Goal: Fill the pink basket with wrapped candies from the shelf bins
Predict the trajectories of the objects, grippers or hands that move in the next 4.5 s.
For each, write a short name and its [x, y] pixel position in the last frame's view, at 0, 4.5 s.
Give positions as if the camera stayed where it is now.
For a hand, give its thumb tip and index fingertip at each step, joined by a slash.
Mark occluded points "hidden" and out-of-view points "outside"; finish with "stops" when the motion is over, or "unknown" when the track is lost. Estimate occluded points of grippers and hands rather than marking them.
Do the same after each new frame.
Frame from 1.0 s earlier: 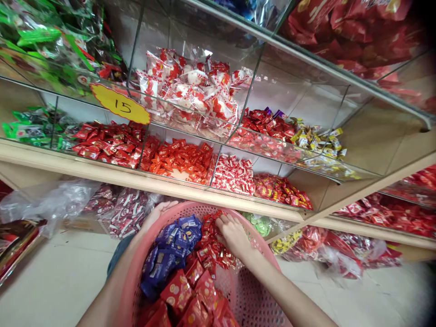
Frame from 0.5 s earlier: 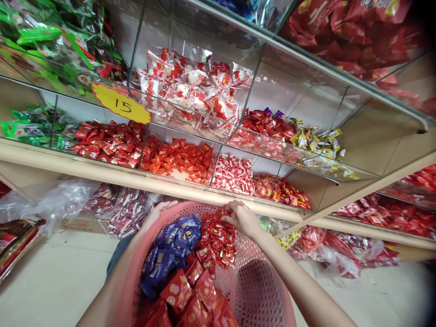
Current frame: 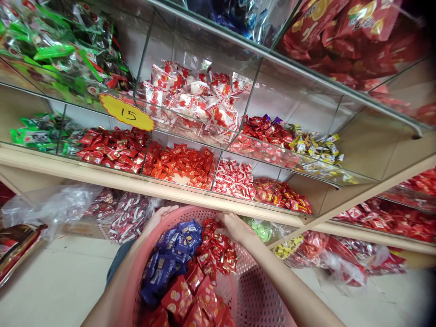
pink plastic basket: [203, 280] [207, 234]
right hand: [219, 231]/[217, 223] [239, 132]/[245, 127]

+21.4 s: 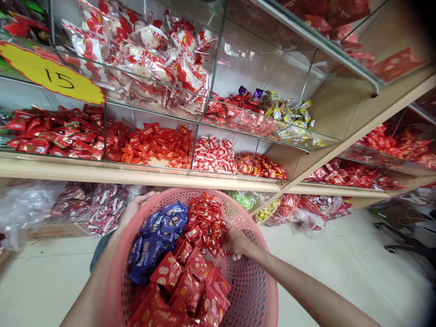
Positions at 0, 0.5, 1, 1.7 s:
pink plastic basket: [193, 268] [193, 253] [194, 240] [193, 224]
right hand: [224, 249]/[228, 252] [217, 233]/[212, 229] [241, 160]/[238, 158] [254, 109]/[258, 110]

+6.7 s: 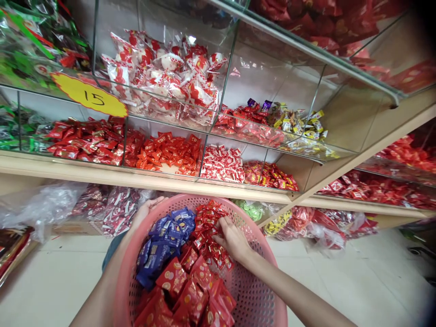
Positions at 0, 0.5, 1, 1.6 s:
pink plastic basket: hidden [198, 242] [198, 228] [197, 221]
right hand: [217, 236]/[218, 229] [245, 164]/[246, 160] [229, 111]/[241, 113] [251, 120]/[245, 110]

